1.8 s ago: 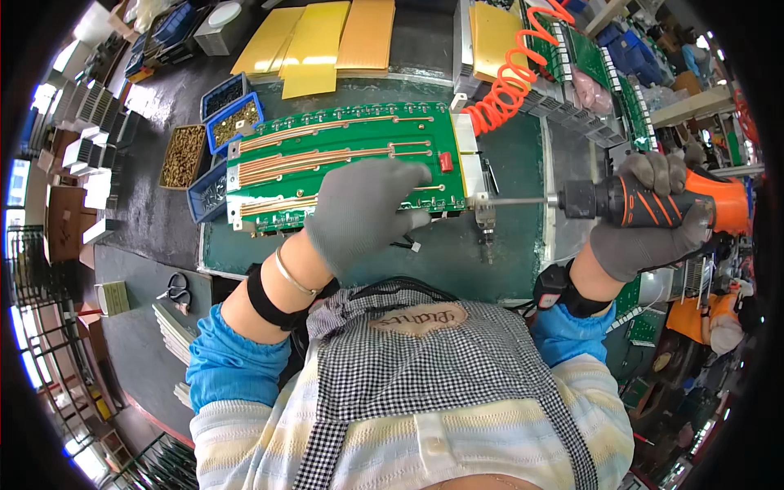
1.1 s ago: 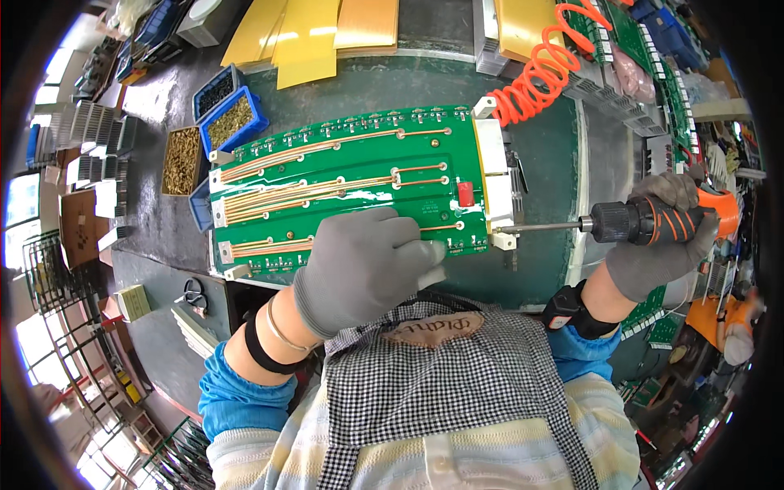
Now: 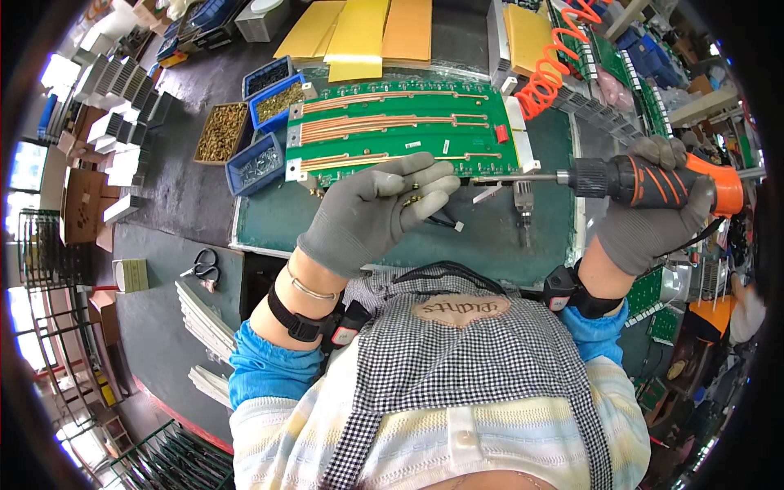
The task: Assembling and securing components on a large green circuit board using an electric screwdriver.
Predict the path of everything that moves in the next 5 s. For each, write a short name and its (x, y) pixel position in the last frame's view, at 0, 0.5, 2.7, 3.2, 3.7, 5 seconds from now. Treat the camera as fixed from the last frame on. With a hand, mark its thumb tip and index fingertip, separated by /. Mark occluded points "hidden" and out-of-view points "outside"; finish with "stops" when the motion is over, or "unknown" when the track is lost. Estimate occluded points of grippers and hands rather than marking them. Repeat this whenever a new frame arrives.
orange and black electric screwdriver: (649, 183) (595, 198) hidden hidden hidden (641, 291)
thin pink pointed tool: hidden hidden hidden hidden (317, 289) (286, 217)
left hand: (399, 183)/(435, 160) (396, 232)/(416, 220) (284, 302)/(283, 302) (281, 301)/(278, 302) (288, 299)/(292, 306) (299, 190)/(300, 183)
right hand: (708, 194)/(681, 152) (663, 194)/(633, 136) unknown

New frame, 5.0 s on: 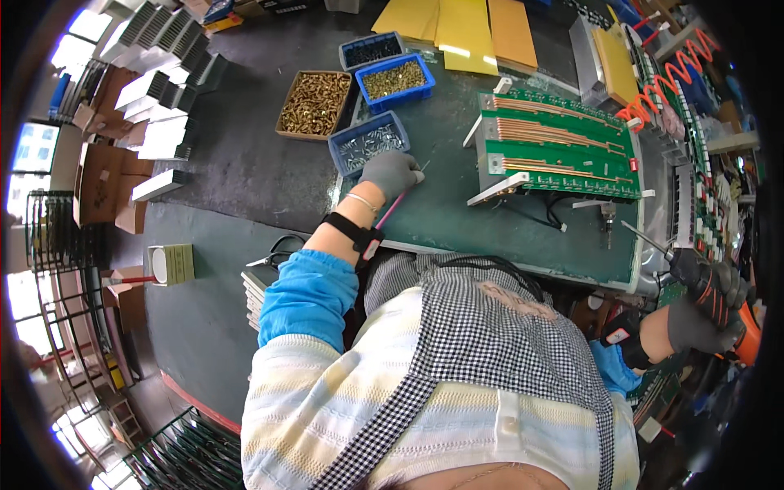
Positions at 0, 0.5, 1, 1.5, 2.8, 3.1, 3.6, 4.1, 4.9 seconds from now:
orange and black electric screwdriver: (710, 288) (658, 200) (643, 181) (642, 188) (722, 227) (716, 222) (704, 207) (704, 210) (705, 214)
thin pink pointed tool: (396, 205) (379, 217) hidden hidden (568, 198) (610, 149) (643, 166) (631, 204) (655, 190)
small brass screw: hidden hidden hidden (448, 156) (653, 161) (657, 166) (635, 163) (636, 170) (639, 176)
left hand: (416, 178)/(412, 169) (395, 161)/(409, 158) (426, 126)/(441, 156) (437, 131)/(449, 162) (587, 191)/(564, 118) (624, 136)/(611, 101) (658, 186)/(633, 172) (642, 204)/(631, 190) (661, 195)/(670, 187)
right hand: (731, 330)/(734, 305) (724, 239)/(714, 159) (704, 196)/(694, 115) (685, 187)/(663, 148) (744, 248)/(740, 225) (738, 236)/(733, 218) (729, 217)/(722, 200) stops

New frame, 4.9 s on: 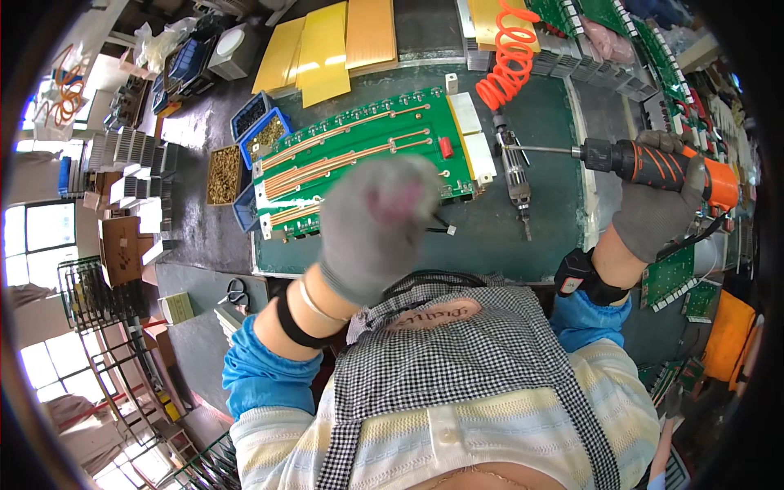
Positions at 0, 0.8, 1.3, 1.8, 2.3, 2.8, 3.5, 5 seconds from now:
orange and black electric screwdriver: (655, 168) (669, 175) (617, 156) (659, 175) (659, 173) (668, 174) (620, 169) (352, 96)
thin pink pointed tool: (398, 198) (423, 90) (306, 244) (361, 240) (379, 158) (432, 75) (357, 208) (362, 193)
small brass screw: (508, 147) (509, 141) (425, 168) (481, 153) (486, 156) (500, 154) (415, 178) (306, 185)
left hand: (443, 193)/(444, 177) (446, 118)/(430, 117) (363, 217)/(365, 208) (406, 228)/(401, 216) (435, 170)/(418, 162) (452, 110)/(417, 124) (407, 209)/(375, 183) (418, 204)/(394, 182)
right hand: (697, 163)/(685, 143) (718, 181)/(702, 149) (684, 154)/(644, 107) (712, 191)/(703, 119) (709, 181)/(701, 123) (713, 181)/(702, 136) (664, 163)/(632, 88) (413, 189)/(274, 21)

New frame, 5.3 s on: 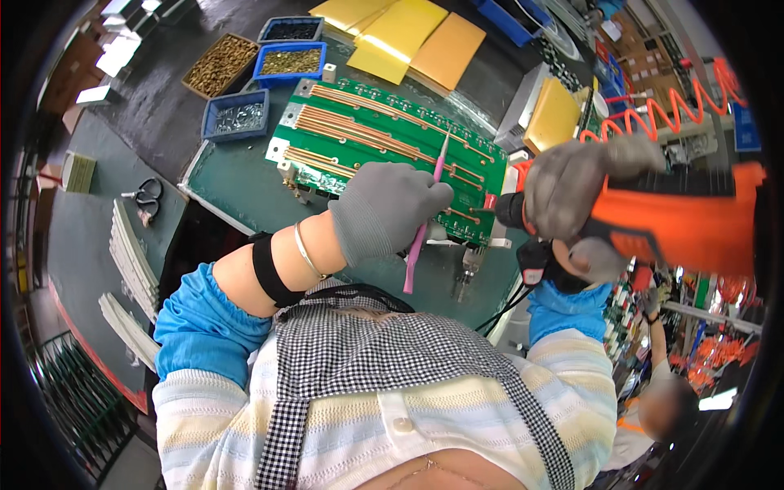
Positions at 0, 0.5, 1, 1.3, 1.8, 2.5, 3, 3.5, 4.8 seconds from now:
orange and black electric screwdriver: (635, 216) (636, 245) (640, 176) (655, 196) (652, 239) (639, 315) (603, 302) (601, 321) (646, 360)
thin pink pointed tool: (428, 209) (429, 207) (432, 206) (437, 197) (432, 182) (429, 160) stops
small brass screw: (473, 209) (469, 227) (496, 245) hidden hidden hidden hidden hidden hidden
left hand: (438, 233)/(430, 201) (435, 232)/(429, 199) (437, 235)/(432, 196) (419, 218)/(435, 193) (443, 210)/(432, 183) (457, 212)/(466, 204) (471, 246)/(480, 228) (468, 288)/(468, 265) (223, 130)/(232, 119)
right hand: (572, 272)/(617, 149) (591, 276)/(648, 170) (627, 214)/(602, 96) (699, 235)/(639, 149) (719, 288)/(702, 205) (687, 354)/(697, 307) (652, 332)/(653, 299) (651, 365)/(658, 308) (669, 404)/(680, 385)

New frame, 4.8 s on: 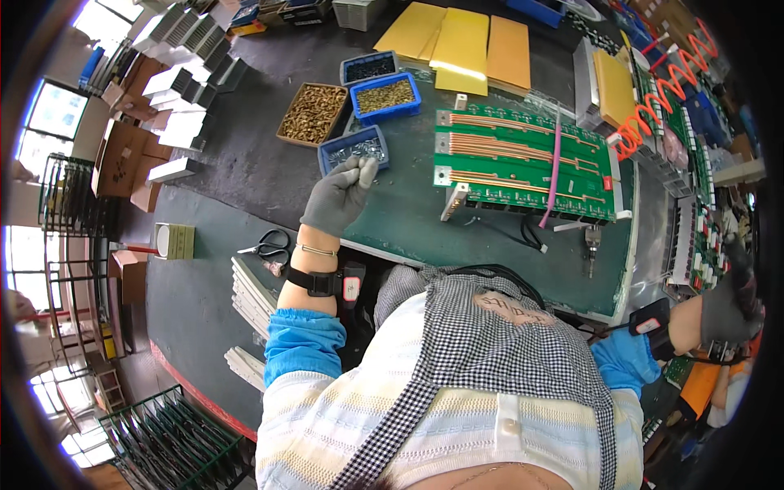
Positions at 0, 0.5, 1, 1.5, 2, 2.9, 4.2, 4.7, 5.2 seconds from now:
orange and black electric screwdriver: (740, 282) (702, 210) (703, 225) (713, 213) (727, 253) (630, 191) (694, 268) stops
thin pink pointed tool: (556, 168) (556, 168) (556, 168) (556, 168) (556, 168) (556, 168) (575, 211) (594, 201) (617, 145)
small brass screw: hidden hidden (542, 200) (593, 193) (630, 189) (549, 239) (634, 263) (638, 262) (639, 256)
left hand: (351, 170)/(357, 158) (435, 138)/(458, 165) (544, 196)/(530, 202) (574, 199)/(559, 194) (585, 222)/(583, 177) (569, 217)/(569, 203) (583, 209)/(586, 201) (604, 194)/(602, 192) (623, 169)/(607, 166)

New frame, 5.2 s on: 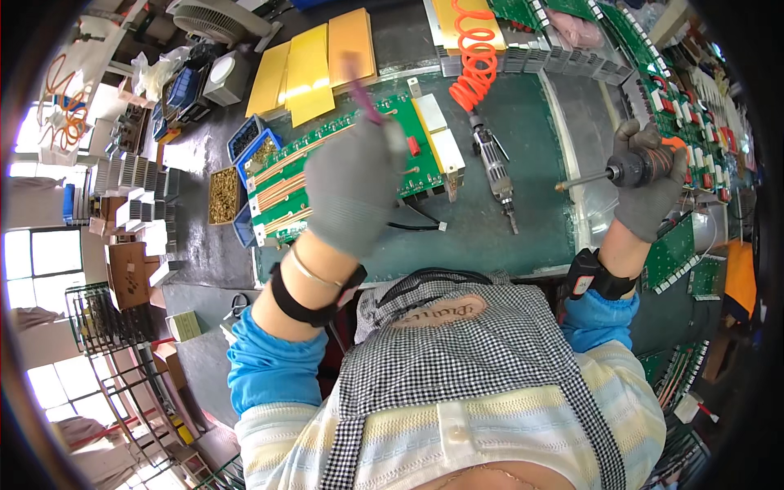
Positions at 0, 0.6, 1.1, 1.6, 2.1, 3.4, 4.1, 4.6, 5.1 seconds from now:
orange and black electric screwdriver: (647, 164) (652, 162) (647, 131) (531, 112) (403, 204) (269, 126) (328, 43) (325, 57) (605, 58)
thin pink pointed tool: (369, 108) (402, 124) (263, 202) (353, 187) (357, 184) (364, 171) (362, 177) (358, 180) (357, 182)
small brass screw: (561, 186) (575, 179) (463, 149) (372, 168) (309, 180) hidden (348, 187) (337, 209) hidden
left hand: (396, 125)/(381, 134) (392, 128)/(376, 130) (283, 168)/(285, 146) (389, 209)/(362, 182) (388, 205)/(363, 181) (391, 203)/(372, 178) (388, 203)/(364, 172) stops
right hand: (682, 154)/(654, 134) (685, 150)/(658, 133) (716, 147)/(672, 93) (558, 98)/(529, 8) (453, 297)/(371, 124) (328, 194)/(216, 120) (347, 21)/(261, 9) (336, 103)/(315, 79) (680, 42)/outside

